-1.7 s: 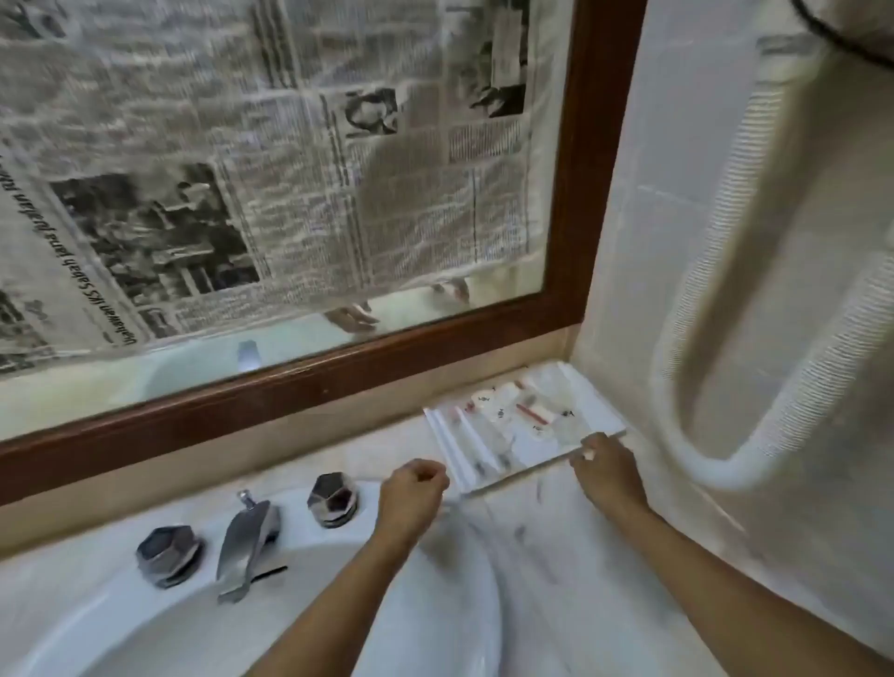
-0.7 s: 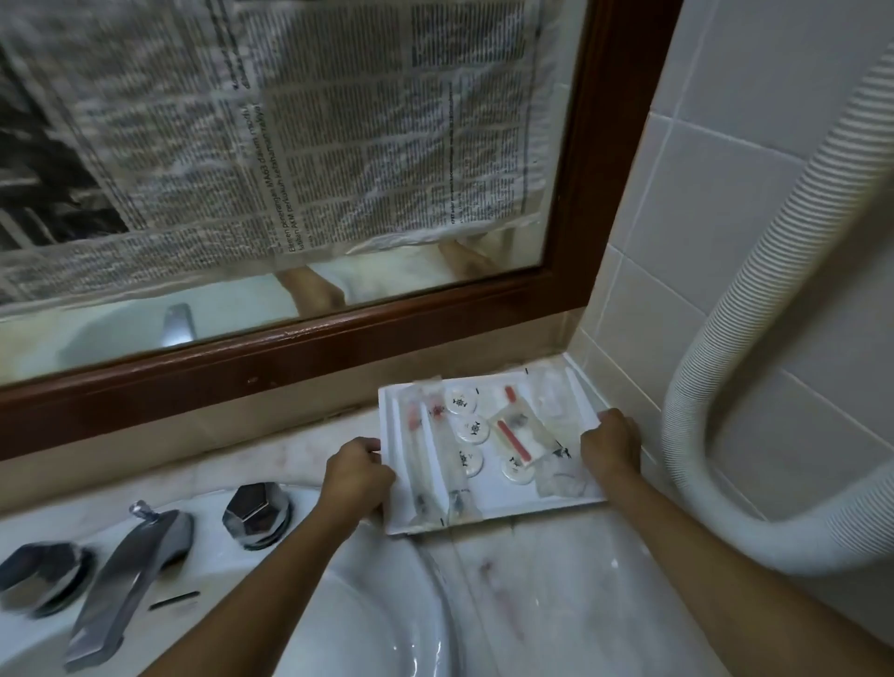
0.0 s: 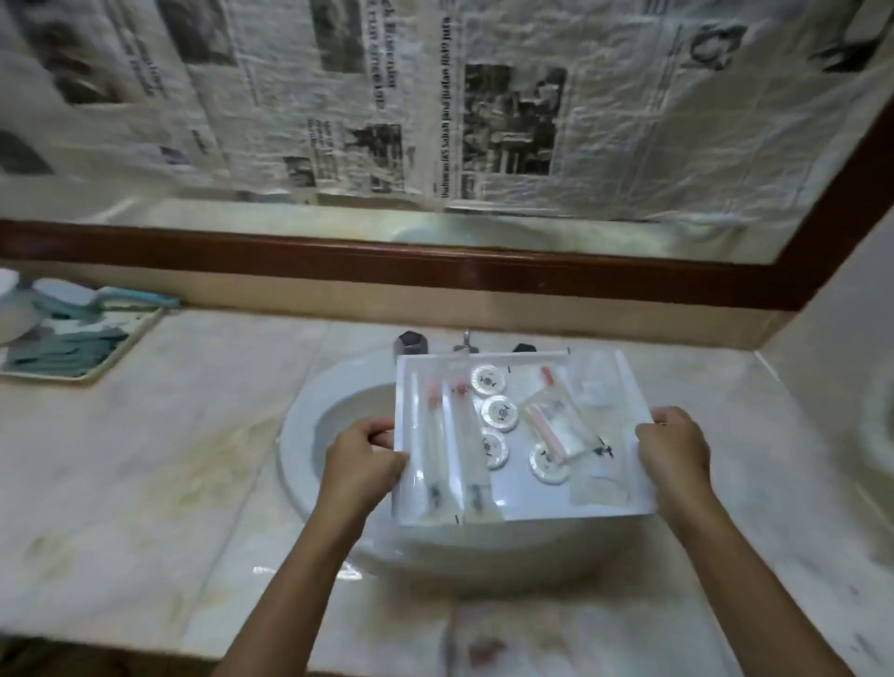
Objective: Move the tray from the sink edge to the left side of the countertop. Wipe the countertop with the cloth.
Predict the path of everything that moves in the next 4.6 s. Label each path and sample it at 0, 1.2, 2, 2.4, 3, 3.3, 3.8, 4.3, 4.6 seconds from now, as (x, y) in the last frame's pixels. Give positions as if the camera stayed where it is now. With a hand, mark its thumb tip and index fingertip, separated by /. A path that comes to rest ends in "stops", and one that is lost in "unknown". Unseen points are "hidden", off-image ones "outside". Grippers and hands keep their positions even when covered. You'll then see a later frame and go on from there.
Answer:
white tray of toiletries: (520, 436) outside outside outside stops
green cloth: (64, 352) (64, 352) (64, 352) (64, 352) (71, 342) (65, 340) (14, 415) (17, 418) (52, 458)
left hand: (402, 465)/(415, 432) outside outside outside outside outside outside stops
right hand: (651, 436)/(638, 420) (40, 446)/(51, 446) outside outside (53, 362)/(62, 350) (72, 352)/(59, 353) (8, 429)/(11, 417) outside (7, 497)/(21, 465)

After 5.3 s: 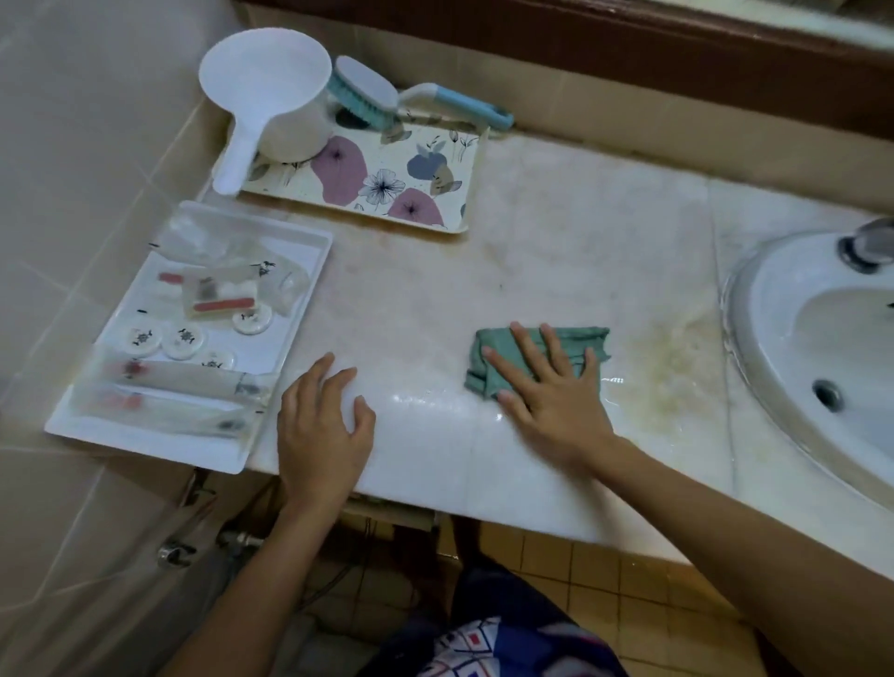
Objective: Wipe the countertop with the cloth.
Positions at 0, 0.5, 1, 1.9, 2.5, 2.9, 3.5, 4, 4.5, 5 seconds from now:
green cloth: (538, 360) (576, 433) (623, 436) (633, 291) (623, 304) (597, 199) (667, 310) (680, 223) (677, 271) (681, 354)
left hand: (356, 404)/(348, 374) (359, 405)/(349, 374) (356, 404)/(346, 377) (445, 363)/(475, 346) (523, 295)/(520, 276) (524, 291)/(520, 269) stops
right hand: (503, 386)/(492, 347) (542, 465)/(533, 417) (581, 462)/(575, 413) (594, 297)/(599, 265) (586, 323)/(582, 284) (565, 209)/(558, 185) (626, 326)/(627, 287) (639, 219)/(648, 197) (644, 283)/(644, 249) (642, 373)/(642, 331)

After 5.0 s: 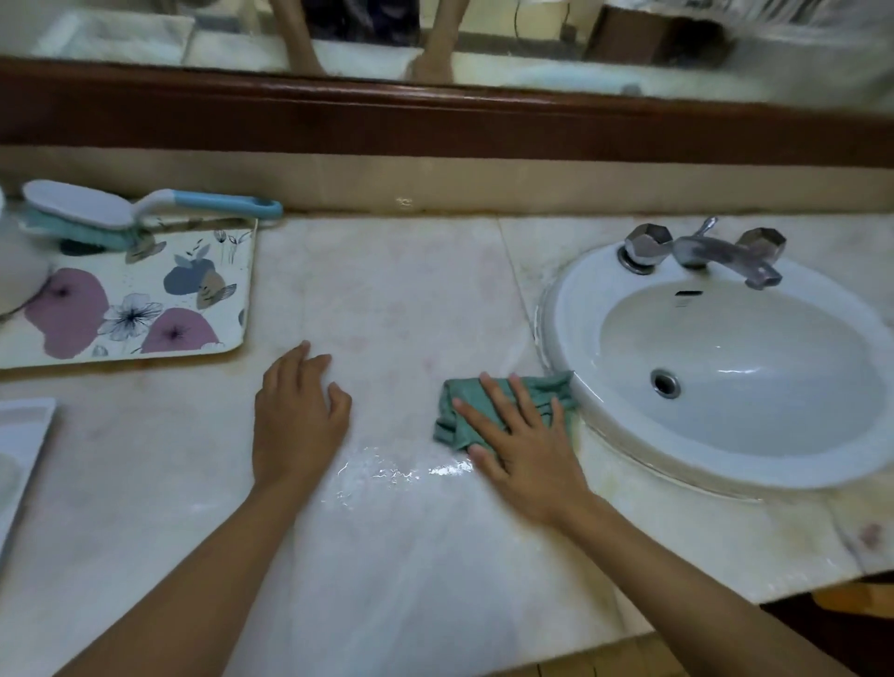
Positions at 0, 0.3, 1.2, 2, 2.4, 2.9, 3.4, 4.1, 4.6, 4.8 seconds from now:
green cloth: (503, 410) (498, 444) (660, 541) (592, 490) (813, 564) (882, 549) outside outside outside outside
left hand: (330, 392)/(324, 364) (329, 393)/(321, 367) (458, 515)/(446, 477) (462, 515)/(447, 469) (477, 506)/(460, 475) (746, 490)/(756, 471) (748, 446)/(712, 457) (887, 436)/(884, 414) outside/(887, 358) outside/(892, 345)
right hand: (473, 444)/(461, 397) (454, 464)/(457, 413) (604, 544)/(618, 489) (551, 520)/(544, 467) (766, 544)/(788, 509) (839, 542)/(853, 502) (873, 536)/(876, 494) outside outside outside

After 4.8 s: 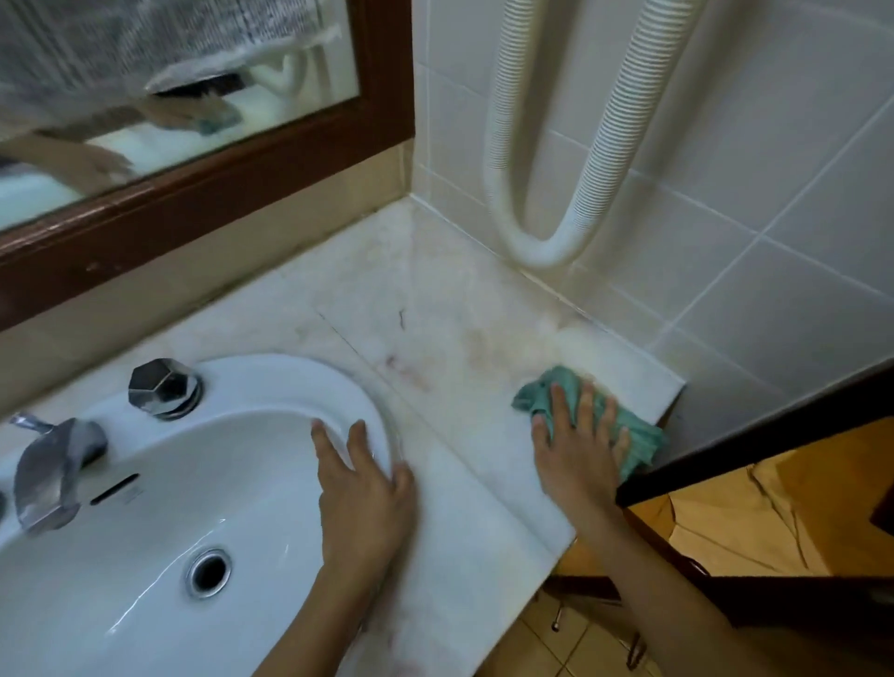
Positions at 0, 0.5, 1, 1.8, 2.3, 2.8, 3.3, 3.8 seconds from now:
green cloth: (588, 422) (469, 387) (502, 294) (448, 394) (478, 282) (513, 440) (518, 417) (442, 624)
left hand: (402, 459)/(359, 420) (404, 458)/(359, 423) (399, 453)/(357, 422) (384, 445)/(362, 421) (384, 449)/(362, 424) (383, 451)/(360, 428) (297, 634)/(314, 625) outside/(256, 676)
right hand: (542, 414)/(561, 381) (433, 414)/(433, 377) (466, 302)/(473, 274) (424, 432)/(409, 395) (449, 292)/(448, 267) (471, 461)/(475, 413) (470, 430)/(477, 389) (383, 659)/(390, 584)

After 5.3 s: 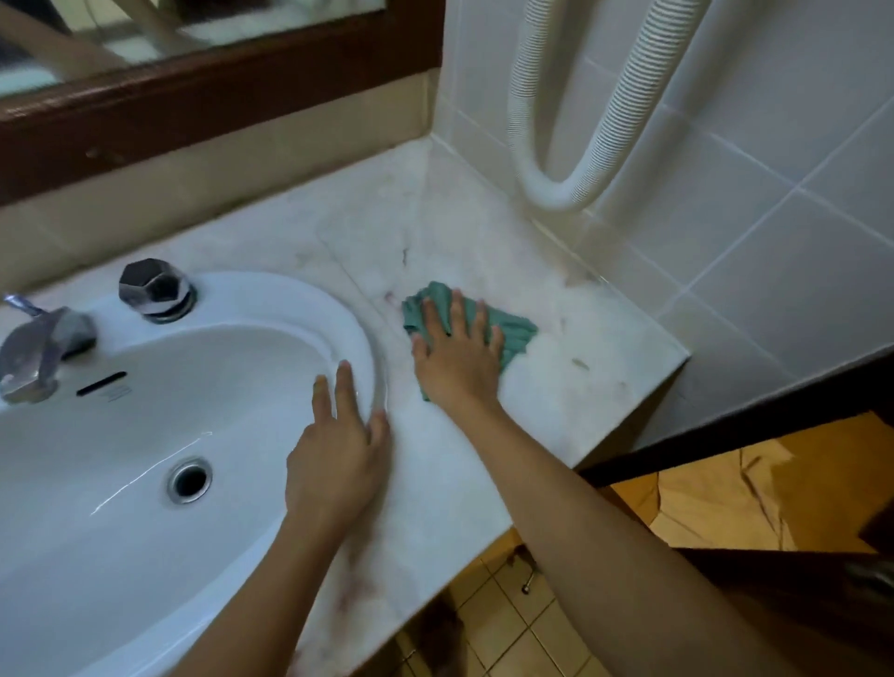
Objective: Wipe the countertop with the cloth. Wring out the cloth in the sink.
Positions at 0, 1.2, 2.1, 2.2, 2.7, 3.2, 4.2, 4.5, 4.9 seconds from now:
green cloth: (467, 327) (458, 415) outside outside outside outside outside outside (121, 582)
left hand: (377, 407)/(341, 362) (271, 557)/(269, 514) outside outside outside outside outside outside (52, 581)/(25, 491)
right hand: (420, 334)/(432, 297) (403, 427)/(416, 377) outside outside outside outside outside (143, 667)/outside outside

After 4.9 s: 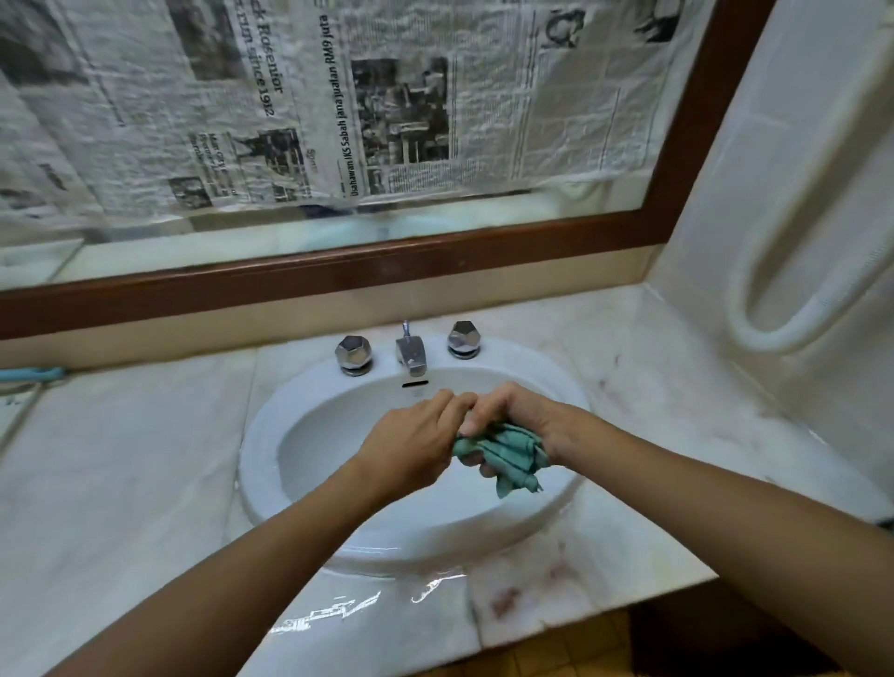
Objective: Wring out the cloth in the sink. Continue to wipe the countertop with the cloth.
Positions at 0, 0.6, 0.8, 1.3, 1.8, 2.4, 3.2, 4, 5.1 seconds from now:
green cloth: (504, 454) (447, 403) (441, 420) (435, 438) (473, 473) (659, 417) (578, 345) (626, 382) (714, 440)
left hand: (443, 454)/(465, 400) (427, 406)/(425, 404) (432, 435)/(431, 438) (442, 472)/(427, 460) (450, 469)/(453, 454) (541, 465)/(546, 417) (570, 391)/(552, 374) (571, 391)/(551, 375) (570, 405)/(559, 383)
right hand: (469, 440)/(455, 437) (468, 410)/(467, 408) (458, 420)/(442, 404) (445, 441)/(435, 416) (453, 490)/(466, 474) (676, 428)/(664, 433) (559, 348)/(551, 330) (600, 387)/(600, 360) (680, 440)/(685, 416)

